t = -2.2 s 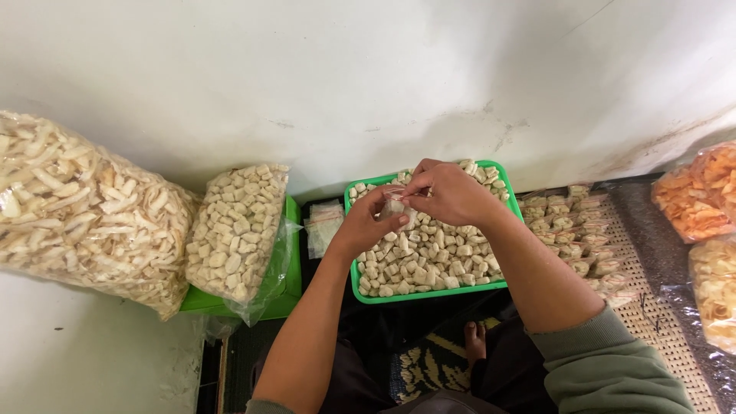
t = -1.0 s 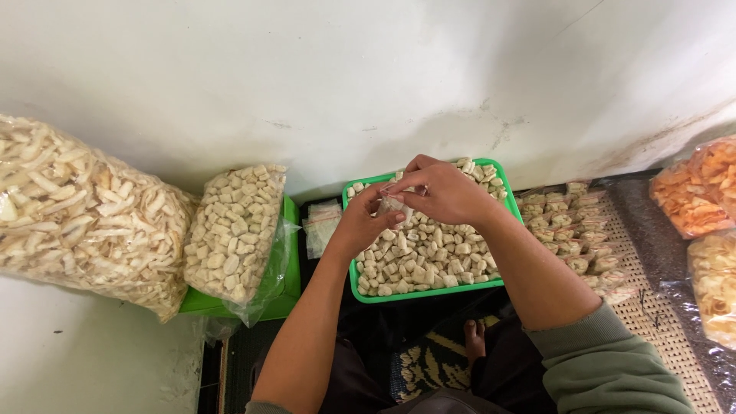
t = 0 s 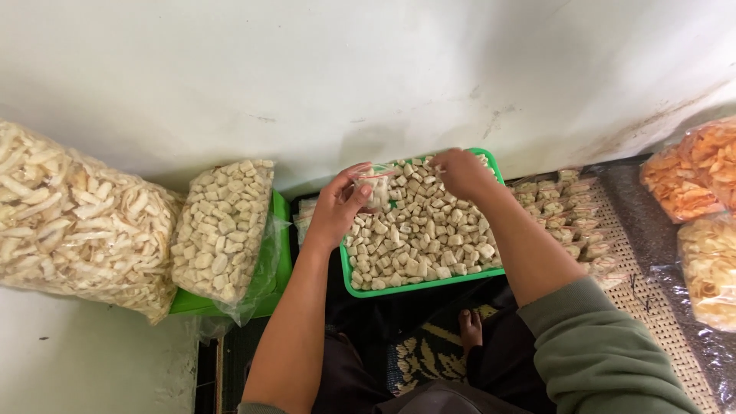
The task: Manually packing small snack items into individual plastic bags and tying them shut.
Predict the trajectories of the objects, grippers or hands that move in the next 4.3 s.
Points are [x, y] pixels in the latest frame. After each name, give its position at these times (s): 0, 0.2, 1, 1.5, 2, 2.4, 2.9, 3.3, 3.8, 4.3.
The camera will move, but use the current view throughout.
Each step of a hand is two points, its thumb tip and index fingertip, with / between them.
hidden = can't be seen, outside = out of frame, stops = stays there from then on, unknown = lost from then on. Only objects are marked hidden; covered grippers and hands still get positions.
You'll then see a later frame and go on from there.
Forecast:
right hand: [442, 174]/[432, 171] [443, 189]/[434, 189] [448, 190]/[445, 193] [452, 190]/[447, 186] [454, 194]/[451, 191] [460, 201]/[459, 194] [464, 194]/[463, 194] [460, 198]/[465, 197] [437, 220]/[430, 211] [417, 228]/[411, 223]

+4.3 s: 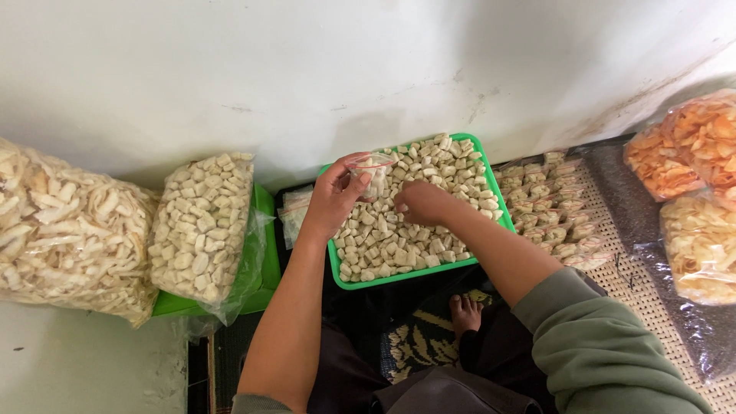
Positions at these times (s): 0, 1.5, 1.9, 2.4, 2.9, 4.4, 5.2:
small clear zip bag of snacks: [371, 177] [386, 195] [389, 191] [361, 182] [356, 178] [349, 178] [357, 181]
left hand: [367, 174]/[366, 158] [388, 202]/[384, 174] [390, 199]/[387, 176] [353, 172]/[357, 160] [348, 172]/[349, 158] [336, 173]/[336, 159] [356, 185]/[349, 160]
right hand: [408, 218]/[401, 213] [403, 182]/[400, 173] [408, 173]/[401, 170] [425, 209]/[427, 213] [388, 211]/[380, 208] [366, 210]/[377, 208] [389, 161]/[389, 149]

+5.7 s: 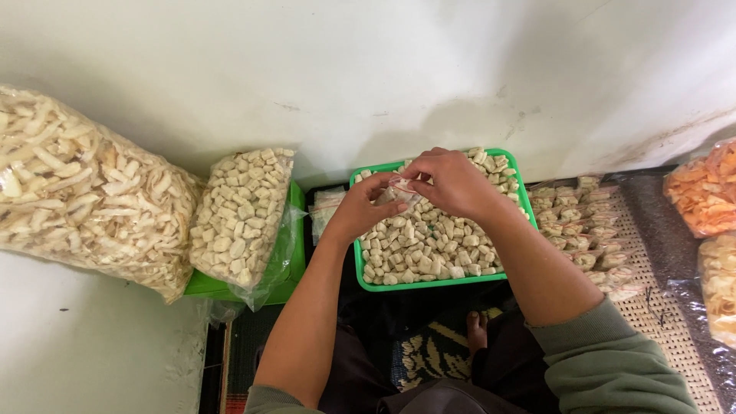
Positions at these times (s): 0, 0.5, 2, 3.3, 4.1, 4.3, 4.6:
small clear zip bag of snacks: [401, 197] [404, 201] [405, 213] [400, 197] [404, 205] stops
left hand: [403, 206]/[398, 179] [404, 211]/[404, 184] [406, 215]/[409, 192] [399, 184]/[391, 157] [401, 220]/[407, 181] [413, 220]/[410, 189] [410, 202]/[409, 183]
right hand: [414, 188]/[412, 182] [421, 194]/[413, 188] [410, 197]/[403, 200] [415, 192]/[416, 183] [418, 199]/[403, 190] [413, 202]/[412, 199] [418, 191]/[415, 186]

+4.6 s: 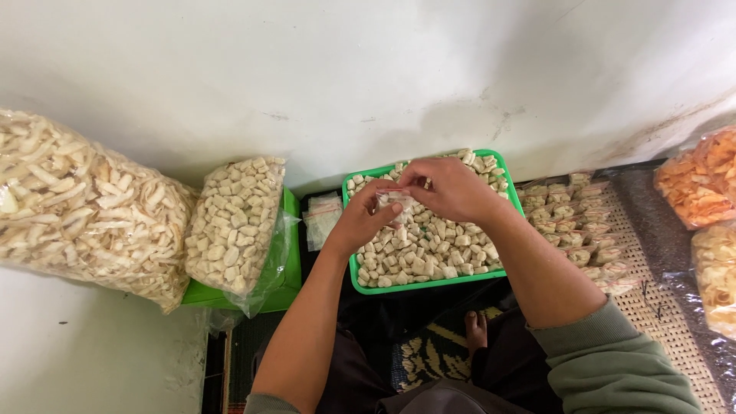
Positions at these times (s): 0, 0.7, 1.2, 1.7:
left hand: [401, 205]/[400, 186] [398, 201]/[402, 190] [391, 191]/[402, 190] [403, 193]/[409, 190]
right hand: [407, 193]/[405, 188] [411, 200]/[412, 197] [410, 203]/[413, 190] [425, 197]/[424, 196]

